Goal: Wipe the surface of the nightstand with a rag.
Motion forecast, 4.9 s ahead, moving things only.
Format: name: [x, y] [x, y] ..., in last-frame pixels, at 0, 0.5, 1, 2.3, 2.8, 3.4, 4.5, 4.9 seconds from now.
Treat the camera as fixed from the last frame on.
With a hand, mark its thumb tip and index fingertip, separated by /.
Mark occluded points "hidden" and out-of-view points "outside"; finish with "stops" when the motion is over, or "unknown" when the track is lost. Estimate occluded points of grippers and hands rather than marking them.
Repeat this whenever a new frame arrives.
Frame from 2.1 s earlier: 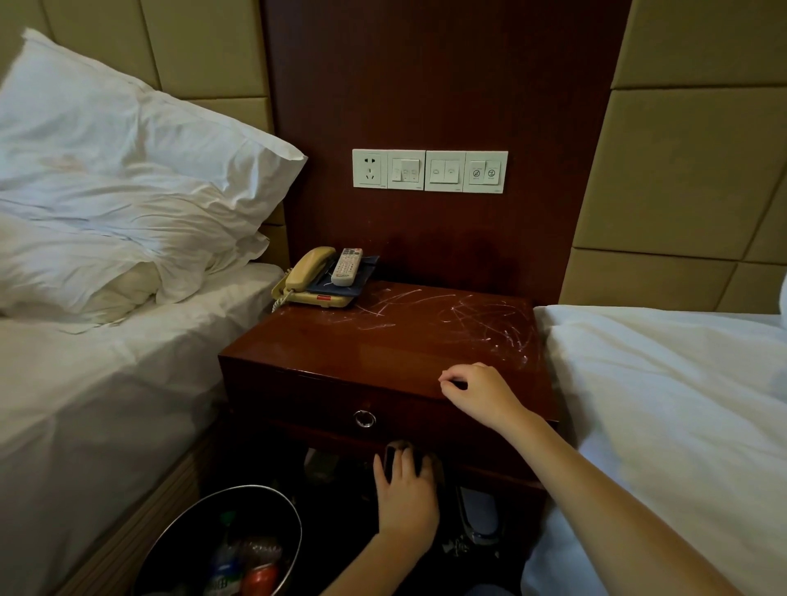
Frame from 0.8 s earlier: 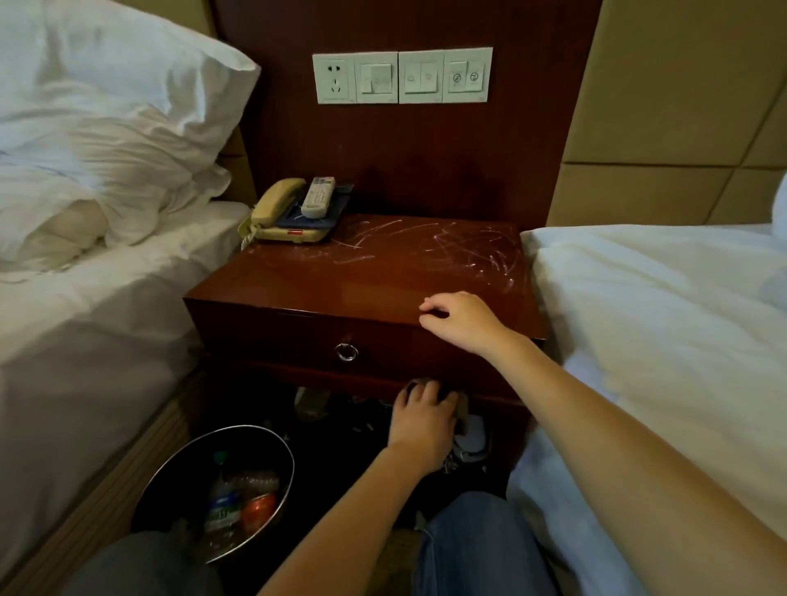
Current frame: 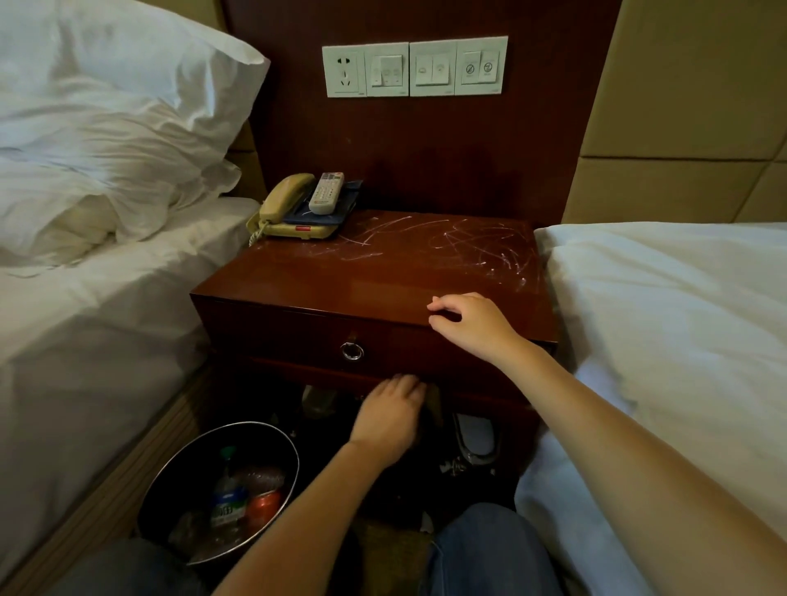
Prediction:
brown rag: [425, 403] [375, 385] [507, 422] [239, 359] [353, 388] [541, 436] hidden hidden
left hand: [417, 401]/[428, 371] [376, 385]/[353, 372] [496, 405]/[500, 408] [237, 356]/[243, 363] unknown
right hand: [429, 316]/[424, 304] [429, 315]/[423, 305] [428, 314]/[423, 304] [265, 301]/[266, 286] [357, 293]/[365, 279] [501, 277]/[512, 289] [516, 278]/[522, 282] [521, 273]/[524, 282]

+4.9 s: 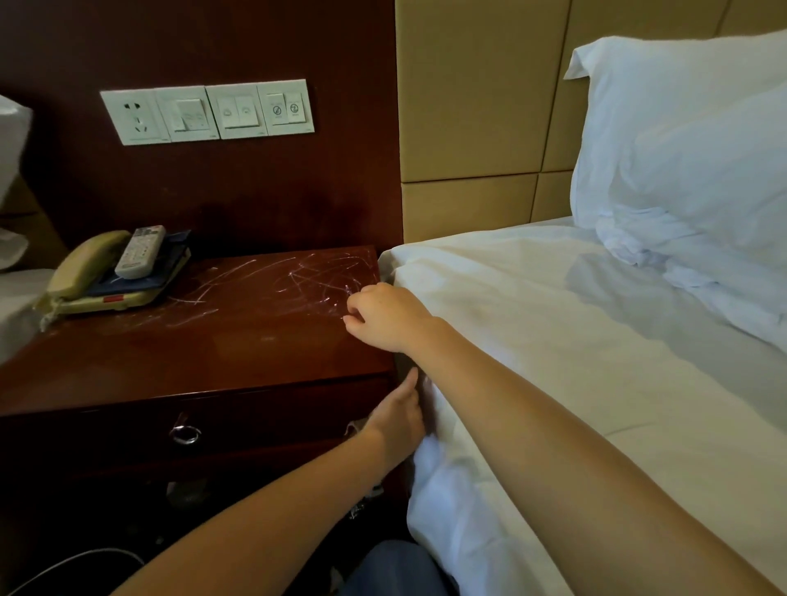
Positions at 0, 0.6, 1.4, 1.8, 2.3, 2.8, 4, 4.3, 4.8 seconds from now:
brown rag: hidden [413, 386] [313, 292] [290, 292] [310, 342] [335, 324] [341, 306] [348, 283] [344, 316]
right hand: [345, 311]/[354, 316] [343, 304]/[349, 306] [332, 263]/[332, 276] [328, 239]/[335, 244] [306, 312]/[314, 305] [299, 322]/[332, 301] [330, 296]/[336, 275] [342, 274]/[343, 257] [313, 299]/[314, 304]

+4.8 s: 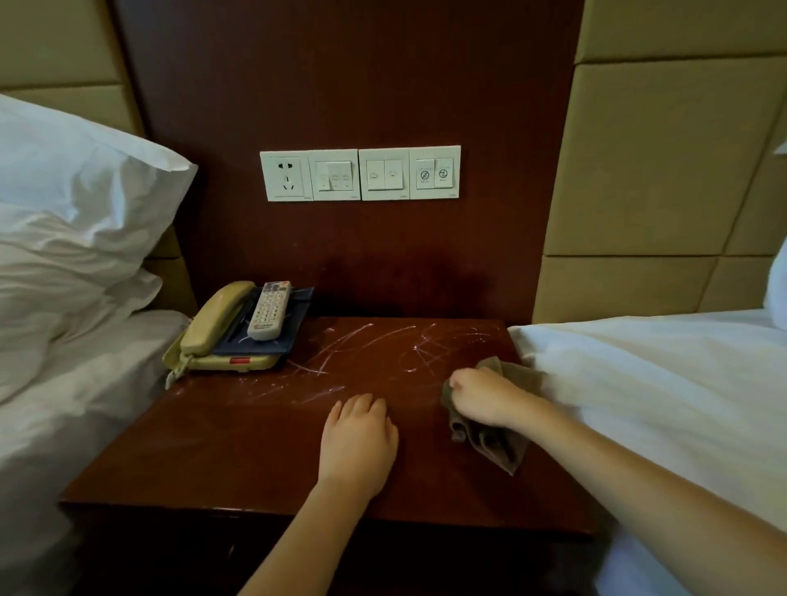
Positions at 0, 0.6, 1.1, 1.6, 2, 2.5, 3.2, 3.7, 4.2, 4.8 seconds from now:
brown rag: [492, 418] [501, 342] [466, 363] [424, 350] [492, 325] [495, 319] [485, 327] [434, 348] [429, 375] [481, 319]
left hand: [391, 405]/[387, 383] [395, 378]/[390, 381] [393, 379]/[388, 400] [395, 383]/[388, 405] [393, 374]/[389, 401] [395, 374]/[389, 402] [392, 376]/[387, 402] [391, 383]/[386, 404] [388, 374]/[385, 391] [394, 379]/[391, 395]
right hand: [456, 391]/[451, 394] [467, 339]/[479, 331] [429, 379]/[427, 360] [388, 370]/[387, 350] [464, 325]/[469, 313] [481, 327]/[481, 318] [455, 325]/[456, 314] [420, 365]/[406, 350] [419, 420]/[397, 395] [449, 326]/[456, 314]

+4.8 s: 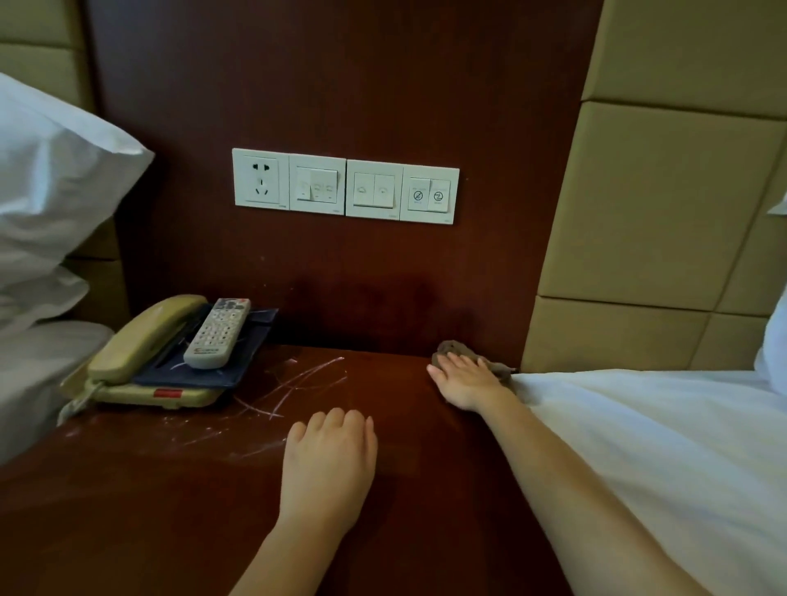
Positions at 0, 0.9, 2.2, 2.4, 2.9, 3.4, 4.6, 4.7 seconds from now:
brown rag: [467, 361] [480, 370] [407, 467] [409, 467] [403, 448] [412, 394] [306, 455] [320, 440]
left hand: [367, 430]/[362, 452] [373, 434]/[368, 463] [222, 494]/[258, 416] [237, 485]/[243, 410] [241, 484]/[239, 431] [239, 472]/[227, 429] [226, 470]/[204, 411] [223, 467]/[204, 409]
right hand: [432, 367]/[439, 354] [453, 378]/[452, 361] [348, 493]/[351, 457] [352, 492]/[355, 452] [356, 481]/[360, 439] [362, 406]/[375, 386] [265, 513]/[236, 475] [295, 476]/[266, 448]

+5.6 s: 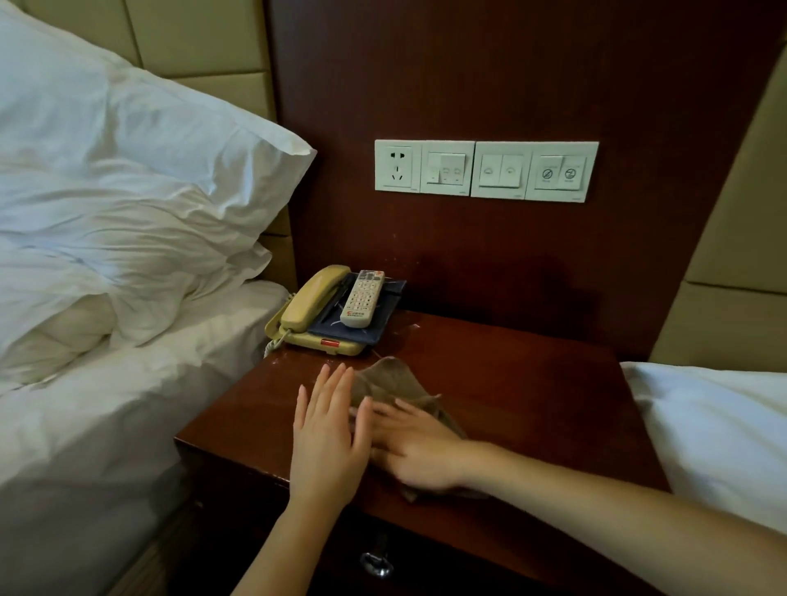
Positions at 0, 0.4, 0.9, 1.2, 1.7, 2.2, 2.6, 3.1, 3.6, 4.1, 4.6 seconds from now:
brown rag: [396, 399] [426, 373] [478, 352] [379, 388] [311, 377] [279, 379] [304, 400] [389, 372] [275, 382] [305, 410] [338, 424]
left hand: [368, 399]/[353, 360] [350, 385]/[329, 361] [328, 384]/[317, 361] [296, 387]/[289, 364] [164, 373]/[167, 354] [163, 426]/[157, 407] [236, 392]/[236, 375] [213, 406]/[219, 398] [119, 442]/[128, 434] [314, 404]/[315, 405] [365, 415]/[350, 419]
right hand: [360, 445]/[340, 416] [388, 391]/[377, 367] [436, 358]/[434, 341] [336, 416]/[327, 389] [259, 400]/[255, 378] [226, 403]/[222, 380] [261, 448]/[252, 415] [337, 388]/[340, 367] [214, 402]/[216, 380] [280, 506]/[270, 453] [334, 503]/[312, 469]

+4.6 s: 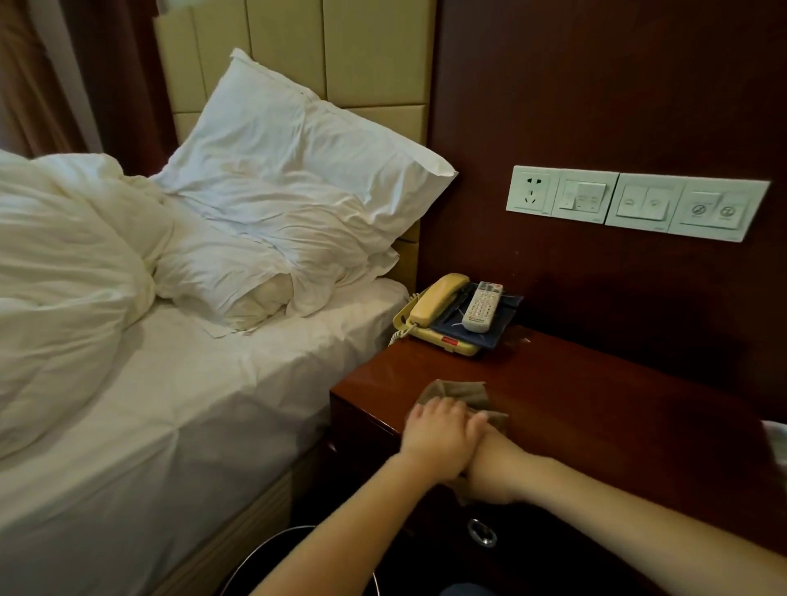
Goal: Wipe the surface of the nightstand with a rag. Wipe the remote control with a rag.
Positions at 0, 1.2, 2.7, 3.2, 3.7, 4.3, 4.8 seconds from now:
brown rag: [457, 409] [390, 374] [290, 496] [315, 548] [328, 539] [285, 506] [298, 547]
white remote control: [482, 306] [482, 303] [306, 551] [306, 510] [318, 514] [318, 562] [320, 529]
left hand: [488, 405]/[465, 408] [414, 379]/[400, 354] [286, 504]/[294, 487] [348, 580]/[363, 539] [357, 572]/[372, 525] [276, 489]/[286, 492] [288, 495]/[321, 502]
right hand: [447, 473]/[429, 442] [457, 310]/[489, 281] outside/[308, 559] [329, 563]/[338, 557] [345, 585]/[332, 566] outside/[316, 574] [306, 588]/[318, 534]

